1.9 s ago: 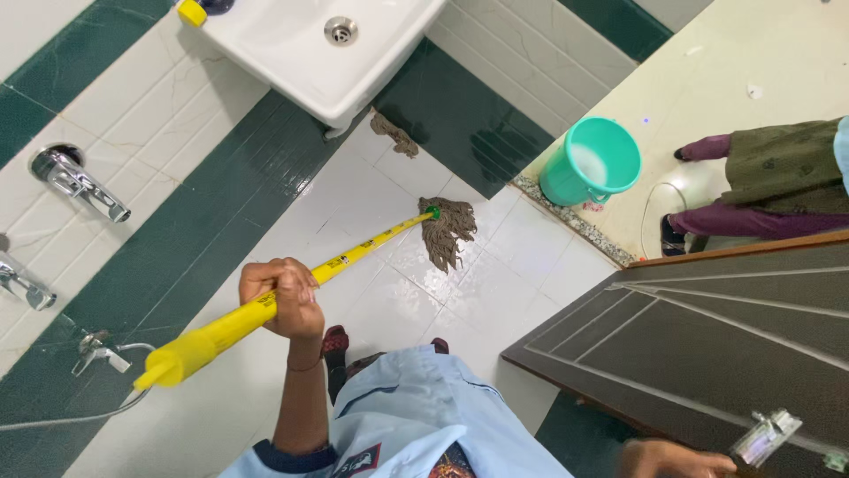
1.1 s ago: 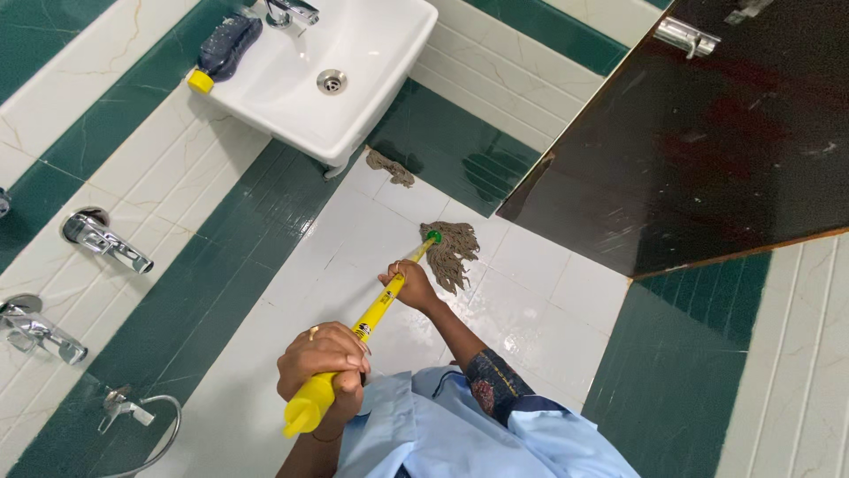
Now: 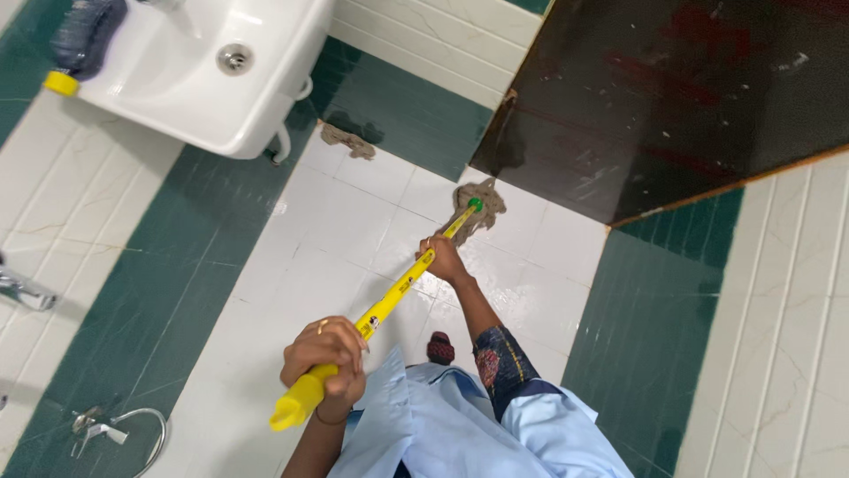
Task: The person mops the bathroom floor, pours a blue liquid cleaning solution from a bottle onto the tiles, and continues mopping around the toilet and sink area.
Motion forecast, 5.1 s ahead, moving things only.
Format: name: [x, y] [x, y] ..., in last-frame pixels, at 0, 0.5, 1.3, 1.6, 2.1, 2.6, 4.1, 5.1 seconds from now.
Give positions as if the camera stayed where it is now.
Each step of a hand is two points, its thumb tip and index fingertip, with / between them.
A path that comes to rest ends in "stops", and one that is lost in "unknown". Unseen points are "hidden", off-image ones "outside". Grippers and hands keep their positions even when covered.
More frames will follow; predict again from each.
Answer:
yellow-handled string mop: [414, 272] [520, 280] [382, 282] [284, 300] [264, 344] [402, 391] [122, 412] [261, 432]
left hand: [337, 390]/[338, 358] [490, 319]/[481, 320] [280, 365]/[279, 359] outside/[128, 444] outside outside outside outside
right hand: [416, 255]/[427, 256] [517, 268]/[526, 268] [414, 266]/[417, 268] [335, 260]/[335, 268] [316, 308]/[319, 305] [431, 344]/[432, 339] [221, 328]/[219, 332] [335, 368]/[326, 360]

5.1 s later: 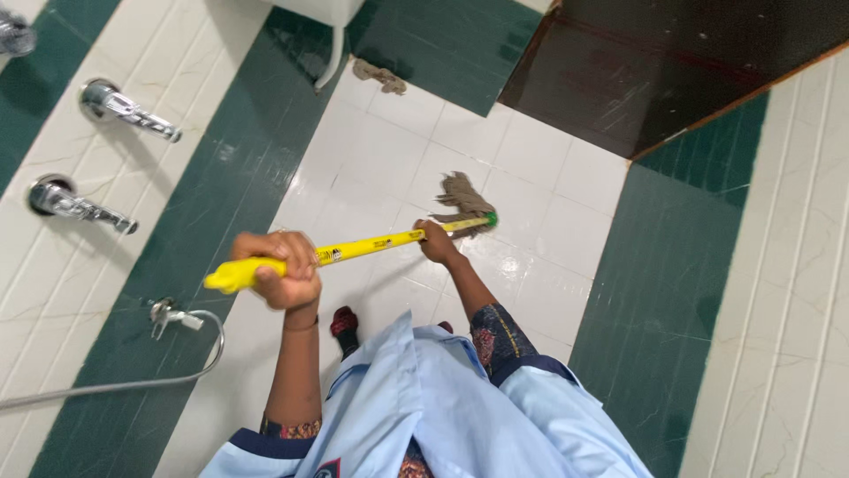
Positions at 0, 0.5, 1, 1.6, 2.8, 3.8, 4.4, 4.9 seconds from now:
yellow-handled string mop: [398, 240] [514, 257] [386, 236] [224, 216] [411, 311] [236, 283] [121, 297] [207, 351]
left hand: [261, 275]/[277, 254] [479, 223]/[478, 230] [281, 232]/[286, 241] [96, 299]/[108, 299] [316, 338]/[317, 339] [9, 379]/[43, 372] outside outside
right hand: [421, 239]/[414, 231] [522, 261]/[525, 255] [418, 238]/[417, 235] [277, 197]/[272, 195] [432, 294]/[435, 286] [307, 256]/[302, 254] [205, 261]/[198, 254] [267, 329]/[265, 314]

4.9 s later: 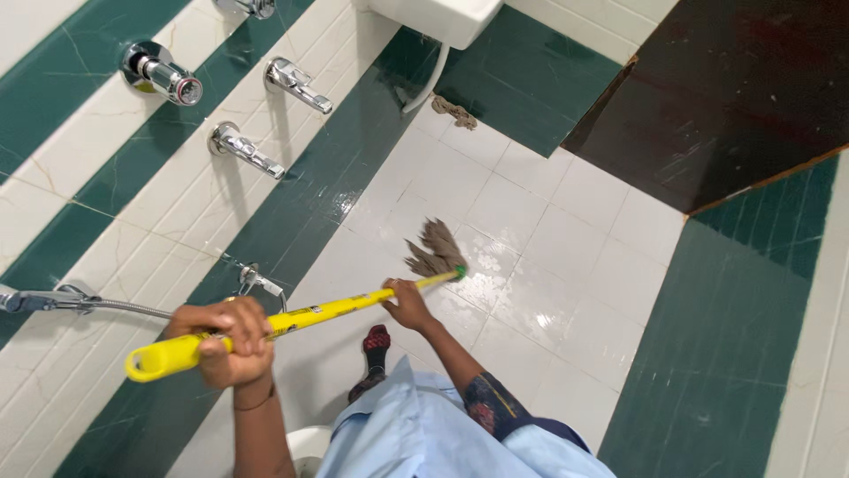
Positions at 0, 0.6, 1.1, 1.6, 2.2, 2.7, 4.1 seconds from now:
yellow-handled string mop: [366, 300] [490, 316] [394, 261] [346, 169] [337, 111] [323, 108] [349, 103]
blue cleaner bottle with yellow cap: outside outside outside outside outside outside [476, 198]
left hand: [199, 347]/[217, 322] [430, 303]/[436, 310] [251, 218]/[263, 225] [204, 17]/outside [317, 49]/[318, 53] [332, 69]/[308, 64] [471, 237]/[473, 203]
right hand: [380, 303]/[381, 289] [503, 314]/[505, 306] [399, 252]/[398, 250] [334, 176]/[336, 161] [374, 8]/outside outside [493, 228]/[506, 224]

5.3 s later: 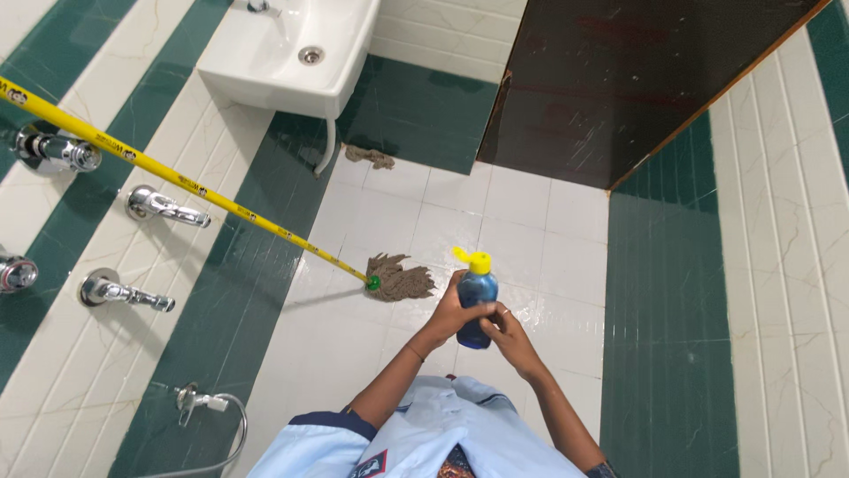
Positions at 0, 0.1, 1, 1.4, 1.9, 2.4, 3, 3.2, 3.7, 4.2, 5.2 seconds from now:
blue cleaner bottle with yellow cap: [476, 304] [477, 304] [497, 170] [523, 155] [504, 136] [663, 88] [641, 146] [662, 176] [542, 273] [553, 333] [584, 330]
left hand: [488, 310]/[477, 277] [488, 299]/[471, 279] [488, 192]/[484, 155] [511, 173]/[509, 145] [490, 157]/[479, 109] [402, 358]/[393, 349] [427, 348]/[416, 336] [432, 359]/[423, 347] [388, 347]/[385, 330] [344, 372]/[339, 357] [396, 403]/[392, 387]
right hand: [482, 319]/[481, 302] [479, 315]/[480, 300] [490, 188]/[505, 164] [514, 174]/[529, 150] [493, 151]/[509, 131] [637, 103]/[688, 78] [622, 158]/[656, 137] [634, 184]/[672, 162] [528, 270]/[560, 256] [543, 328]/[584, 321] [567, 320]/[609, 315]

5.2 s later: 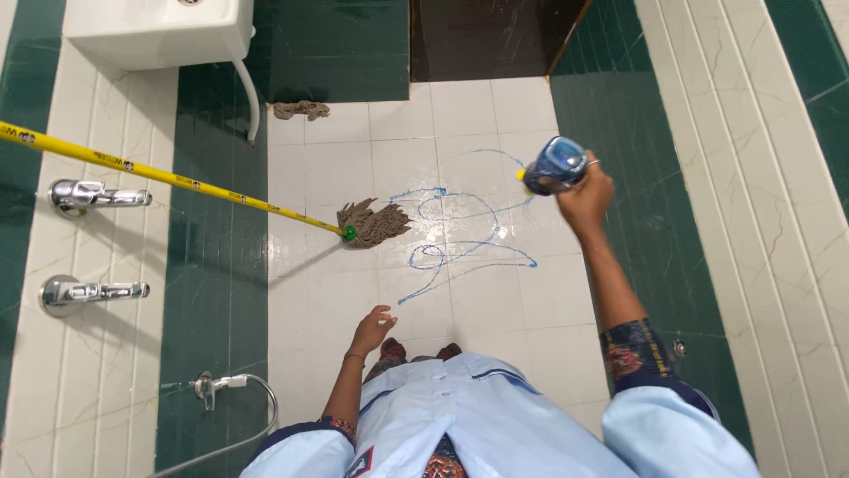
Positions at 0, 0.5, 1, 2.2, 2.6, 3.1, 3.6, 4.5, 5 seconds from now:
yellow-handled string mop: [206, 189] [206, 189] [206, 189] [206, 189] [206, 189] [206, 189] [206, 189] [156, 122] [278, 247]
blue cleaner bottle with yellow cap: [553, 167] [573, 157] [482, 173] [338, 124] [158, 30] outside outside outside hidden
left hand: [398, 316]/[390, 305] [365, 307]/[356, 296] [380, 167]/[387, 157] [303, 130]/[240, 103] [189, 36]/[158, 32] outside outside outside/[7, 21] [155, 168]/[105, 155]
right hand: [537, 175]/[574, 160] [581, 158]/[584, 157] [505, 168]/[492, 174] [358, 128]/[349, 135] [260, 83]/[241, 110] [369, 209]/[379, 221] [361, 214]/[369, 218] [298, 225]/[306, 207] [277, 228]/[287, 229]

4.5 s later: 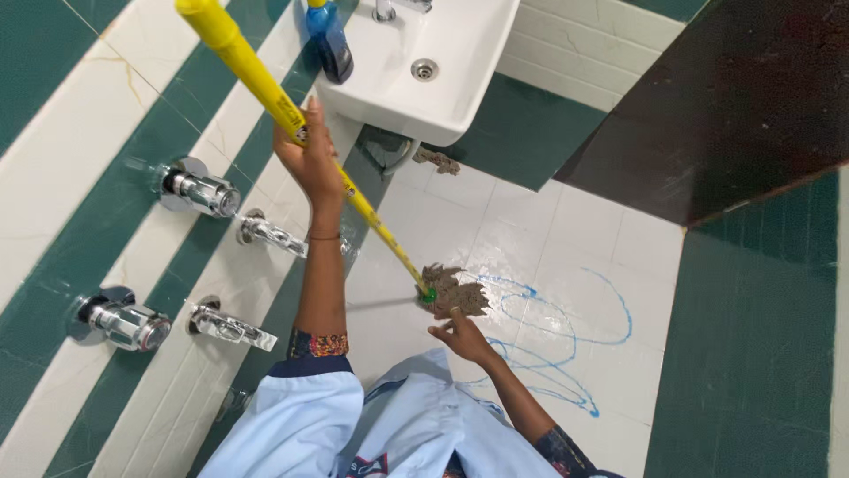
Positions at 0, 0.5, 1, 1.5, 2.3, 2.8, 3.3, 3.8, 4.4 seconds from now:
yellow-handled string mop: [352, 191] [402, 336] [499, 365] [599, 368] [474, 388] [373, 393] [338, 441] [482, 430] [466, 460]
left hand: [319, 113]/[317, 126] [487, 449]/[456, 432] outside [685, 464]/[674, 450] outside outside outside outside outside
right hand: [433, 330]/[443, 310] [419, 334]/[427, 337] [515, 349]/[531, 357] [621, 359]/[634, 361] [488, 380]/[490, 384] [369, 379]/[372, 380] [356, 438]/[353, 434] [502, 431]/[501, 426] [492, 470]/[489, 467]

